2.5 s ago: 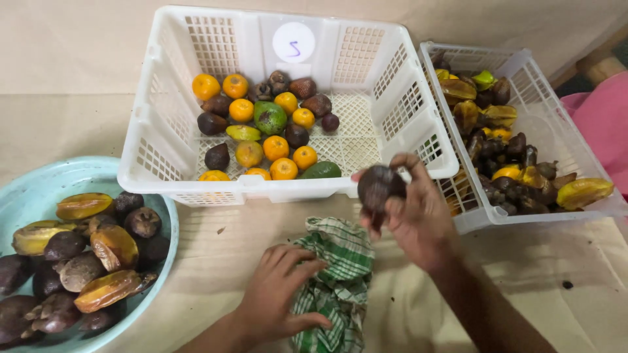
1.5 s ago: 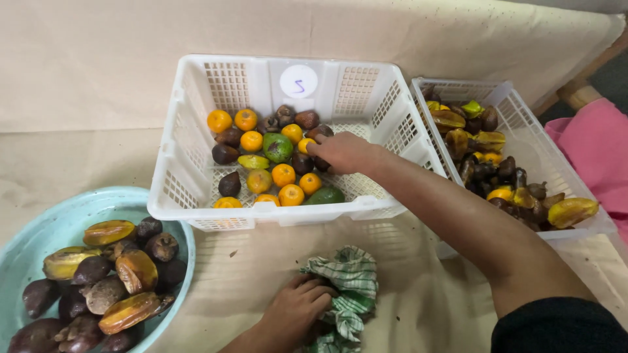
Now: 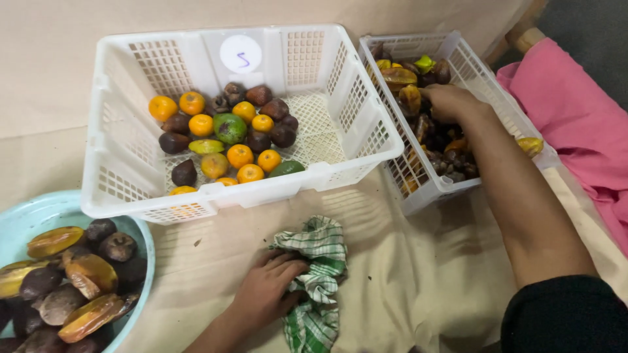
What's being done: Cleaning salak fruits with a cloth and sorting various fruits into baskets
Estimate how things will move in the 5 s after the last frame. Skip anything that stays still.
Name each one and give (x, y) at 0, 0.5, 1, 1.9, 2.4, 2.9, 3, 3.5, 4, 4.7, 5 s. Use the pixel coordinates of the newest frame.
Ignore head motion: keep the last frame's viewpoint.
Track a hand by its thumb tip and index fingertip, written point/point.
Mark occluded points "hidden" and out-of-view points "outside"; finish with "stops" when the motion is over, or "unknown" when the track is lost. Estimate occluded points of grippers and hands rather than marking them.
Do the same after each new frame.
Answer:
pointed dark brown salak fruit: hidden hidden (459, 61) (285, 245) (295, 249) (298, 249) (296, 247) (218, 263) (43, 246) (65, 239) (65, 239)
green and white checked cloth: (316, 279) (316, 279) (316, 279) (316, 279) (316, 279) (316, 279) (316, 279) (316, 279) (316, 279) (307, 283) (317, 267)
left hand: (299, 294)/(307, 270) (300, 297)/(309, 270) (311, 308)/(310, 262) (296, 250)/(286, 229) (301, 260)/(286, 233) (302, 262)/(286, 235) (302, 262)/(282, 231) (316, 253)/(316, 235) (312, 257)/(308, 246) (307, 270)/(297, 265) (304, 272)/(294, 270)
right hand: (434, 110)/(415, 99) (419, 91)/(422, 93) (454, 84)/(466, 57) (296, 253)/(300, 224) (301, 253)/(295, 230) (299, 256)/(293, 230) (297, 255)/(292, 229) (216, 279)/(200, 250) (73, 261)/(42, 239) (335, 258)/(336, 259) (351, 256)/(356, 232)

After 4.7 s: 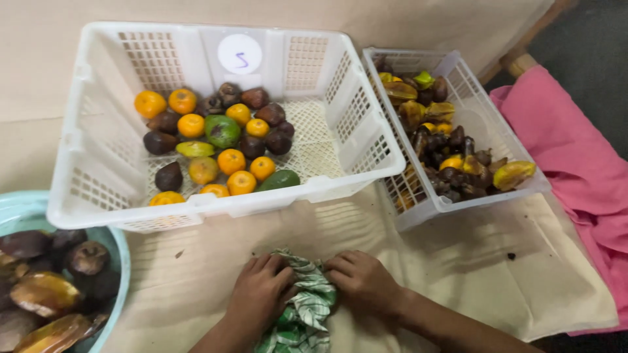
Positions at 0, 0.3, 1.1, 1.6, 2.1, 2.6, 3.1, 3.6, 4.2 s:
reddish-brown scaly salak fruit: hidden hidden hidden hidden hidden (428, 111) (274, 247) (261, 241) (260, 238)
green and white checked cloth: (302, 306) (310, 287) (310, 272) (310, 270) (307, 268) (312, 277) (288, 311) (291, 306) (292, 295)
left hand: (297, 285)/(287, 280) (293, 287)/(283, 284) (295, 290)/(284, 282) (286, 279)/(284, 281) (284, 283)/(284, 279) (301, 287)/(293, 274) (282, 269)/(271, 239) (265, 255)/(253, 239) (252, 247)/(261, 228)
right hand: (328, 275)/(329, 276) (347, 275)/(353, 250) (419, 106)/(421, 97) (423, 107)/(412, 100) (428, 107)/(416, 104) (446, 120)/(441, 109) (286, 261)/(299, 231) (299, 264)/(298, 238) (311, 251)/(319, 247)

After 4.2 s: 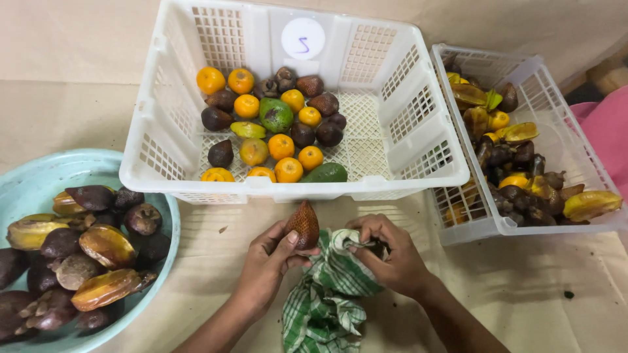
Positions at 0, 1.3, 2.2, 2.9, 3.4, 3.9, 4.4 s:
reddish-brown scaly salak fruit: (303, 227) (320, 246) (321, 246) (305, 232) (300, 228) (304, 232) (306, 239)
left hand: (296, 235)/(304, 217) (314, 256)/(315, 234) (313, 253)/(316, 235) (289, 234)/(301, 217) (284, 233)/(316, 234) (294, 243)/(311, 240) (299, 258)/(315, 224)
right hand: (354, 250)/(363, 247) (344, 256)/(344, 242) (347, 247)/(348, 241) (356, 243)/(357, 234) (351, 249)/(350, 243) stops

